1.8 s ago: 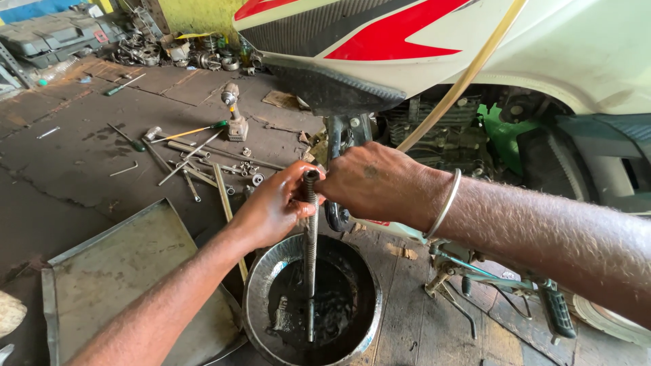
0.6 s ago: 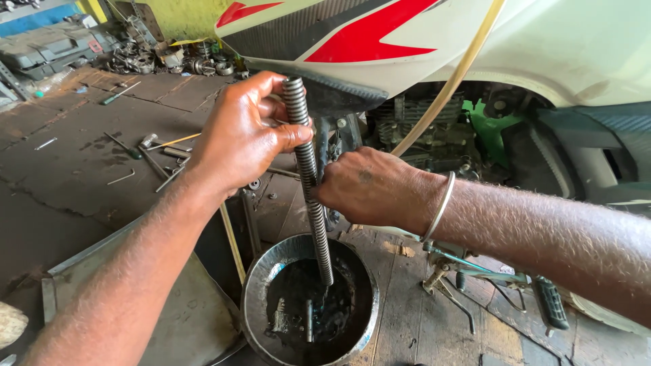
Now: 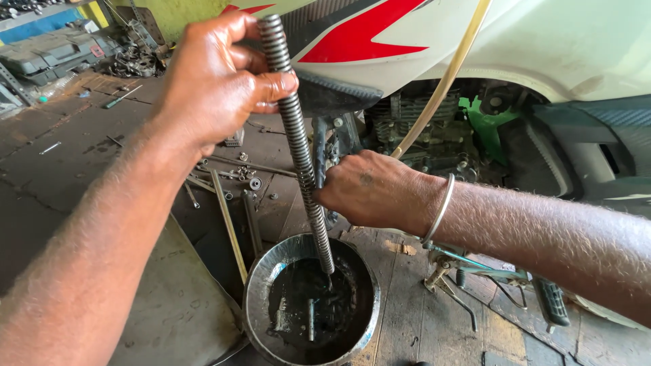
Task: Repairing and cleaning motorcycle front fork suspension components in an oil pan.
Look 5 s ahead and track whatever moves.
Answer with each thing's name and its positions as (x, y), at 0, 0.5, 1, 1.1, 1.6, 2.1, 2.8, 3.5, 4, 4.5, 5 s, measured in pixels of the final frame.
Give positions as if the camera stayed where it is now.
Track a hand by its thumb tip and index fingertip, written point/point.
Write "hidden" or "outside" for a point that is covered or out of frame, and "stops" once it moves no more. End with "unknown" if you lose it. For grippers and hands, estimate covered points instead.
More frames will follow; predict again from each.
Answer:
long steel coil spring: (302, 158) (294, 138) (295, 141) (294, 141) (294, 141) (301, 142) (306, 150) (310, 139) (322, 185) (301, 138) (254, 143)
yellowish fuel hose: (451, 76) (451, 81) (452, 84) (450, 83) (473, 83) (484, 86) (472, 83) (459, 69) (489, 26) (475, 39) (455, 61)
left hand: (290, 80)/(286, 41) (274, 38)/(271, 19) (268, 7)/(265, 10) (271, 12)/(266, 18) (282, 47)/(278, 28) (293, 67)/(284, 30) (302, 85)/(297, 52) (308, 59)/(301, 30) (319, 119)/(312, 91) (289, 62)/(278, 34) (244, 76)/(232, 46)
right hand: (335, 198)/(328, 195) (337, 196)/(325, 195) (337, 198)/(333, 197) (336, 198)/(330, 196) (330, 180)/(318, 172) (335, 169)/(316, 164) (330, 169)/(320, 164) (333, 185)/(325, 184) (336, 178)/(327, 173) (330, 186)/(332, 185) (344, 184)/(342, 185)

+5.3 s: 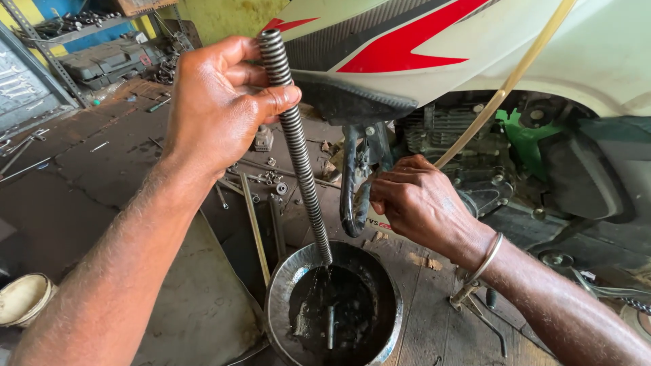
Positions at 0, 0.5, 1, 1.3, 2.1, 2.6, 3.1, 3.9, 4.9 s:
long steel coil spring: (299, 155) (320, 202) (164, 266) (12, 304) (181, 293) stops
short metal spacer tube: (331, 327) (331, 327) (331, 327) (331, 327) (331, 327) (329, 330) (344, 264) (368, 221) (373, 212)
yellowish fuel hose: (508, 86) (495, 95) hidden hidden (476, 132) (500, 111) (493, 106) (545, 95) (572, 94)
left hand: (294, 93)/(285, 68) (323, 151)/(320, 124) (192, 194)/(175, 154) (98, 243)/(79, 227) (210, 319)/(210, 320) (327, 335)/(322, 315) (353, 259)/(340, 277) (379, 209)/(386, 217) (385, 213)/(377, 189)
right hand: (382, 204)/(384, 205) (380, 201)/(373, 198) (382, 188)/(380, 191) (391, 184)/(400, 195) (378, 193)/(372, 190) (393, 212)/(389, 213) (392, 222)/(395, 227) (384, 216)/(391, 208) (391, 195)/(385, 193)

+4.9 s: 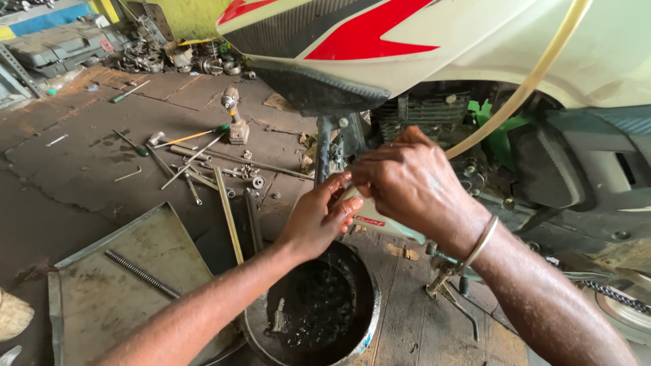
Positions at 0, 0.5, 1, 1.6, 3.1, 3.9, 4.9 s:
short metal spacer tube: (346, 200) (349, 194) (352, 199) (354, 206) (348, 205) (296, 185) (172, 300)
yellowish fuel hose: (531, 83) (562, 92) (551, 89) (571, 102) (549, 105) (486, 146) (474, 141)
left hand: (359, 202)/(352, 178) (361, 206)/(363, 186) (363, 209)/(366, 188) (367, 219)/(370, 197) (355, 202)/(359, 173) (315, 184)/(310, 161) (235, 319)/(240, 312)
right hand: (363, 184)/(357, 182) (368, 178)/(366, 176) (375, 177)/(366, 176) (389, 184)/(375, 192) (365, 204)/(365, 204) (374, 173)/(372, 171) (366, 175)/(361, 183)

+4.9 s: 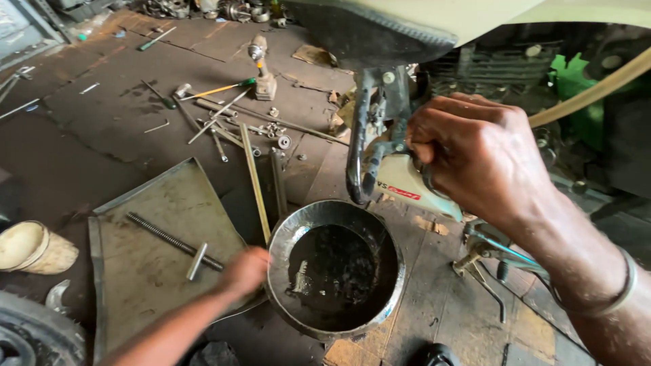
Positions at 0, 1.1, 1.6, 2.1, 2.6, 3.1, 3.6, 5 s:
damper rod with small spring: hidden (337, 269) (336, 273) (346, 220) (371, 185) (379, 152) (374, 180) (366, 198)
yellowish fuel hose: (595, 94) (619, 56) (619, 47) (617, 34) outside outside outside outside
left hand: (264, 268)/(269, 262) (339, 273)/(342, 269) (342, 271)/(338, 270) (354, 223)/(342, 212) (386, 153)/(373, 126) (402, 146)/(405, 139) (388, 133)/(407, 125) (409, 136)/(405, 150)
right hand: (431, 132)/(423, 141) (431, 133)/(419, 125) (426, 136)/(424, 140) (418, 154)/(427, 152) (414, 142)/(407, 142) (401, 120)/(389, 117) (412, 126)/(396, 112) (422, 129)/(426, 134)

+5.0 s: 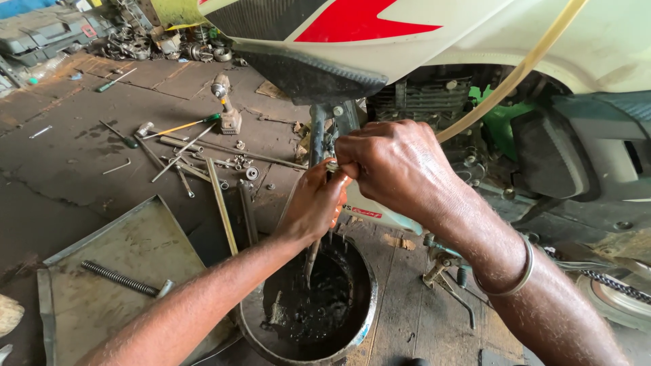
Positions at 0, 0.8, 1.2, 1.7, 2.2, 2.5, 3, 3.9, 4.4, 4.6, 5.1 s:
damper rod with small spring: (319, 224) (330, 175) (325, 161) (342, 202) (357, 217) (357, 216) (347, 219) (251, 265) (206, 266) (193, 276) (155, 306)
yellowish fuel hose: (519, 75) (524, 78) (511, 78) (560, 84) (504, 89) (495, 90) (488, 92) (453, 114) (435, 125) (459, 113) (467, 100)
left hand: (350, 165)/(350, 177) (339, 150)/(331, 108) (312, 127)/(321, 103) (348, 168)/(356, 163) (368, 204)/(371, 189) (369, 209)/(366, 186) (360, 232)/(353, 215) (291, 271)/(292, 261) (229, 277)/(228, 265) (174, 314)/(184, 307) (322, 326)/(326, 298)
right hand: (356, 159)/(359, 163) (345, 161)/(331, 159) (348, 173)/(334, 174) (369, 144)/(359, 149) (362, 177)/(363, 176) (363, 182)/(355, 182) (355, 182)/(356, 185) (348, 161)/(348, 161) (358, 168)/(354, 170) (359, 168)/(354, 171) (356, 175)/(353, 174)

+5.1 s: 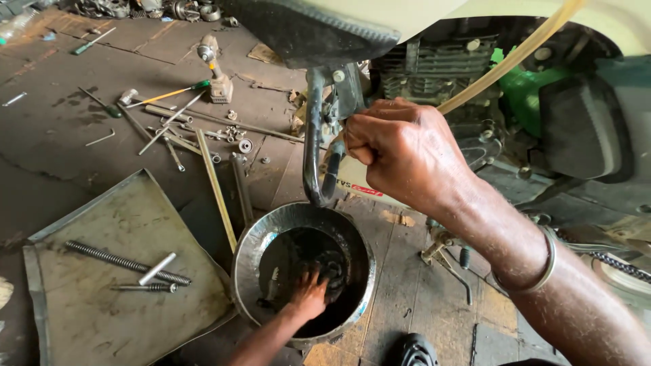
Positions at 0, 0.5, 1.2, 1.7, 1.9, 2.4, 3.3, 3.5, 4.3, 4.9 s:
yellowish fuel hose: (515, 58) (512, 47) (516, 47) (498, 48) (498, 50) (501, 48) (516, 41) (541, 37) outside outside
handful of small metal fork parts: hidden hidden (302, 275) (293, 272) (301, 269) (309, 273) (343, 248) (350, 230) (363, 204) (349, 181)
left hand: (325, 300)/(329, 273) (325, 293)/(329, 280) (301, 264)/(304, 264) (281, 256)/(293, 262) (288, 255)/(306, 254) (305, 259)/(311, 259) (330, 226)/(338, 222) (347, 207)/(352, 205) (380, 190)/(377, 188) (354, 165)/(365, 165)
right hand: (370, 149)/(368, 148) (377, 154)/(375, 153) (379, 156)/(379, 154) (370, 156)/(373, 156) (371, 164)/(372, 160) (370, 171)/(375, 166) (359, 170)/(355, 165) (369, 162)/(364, 162) (374, 173)/(378, 164) (363, 182)/(360, 149)

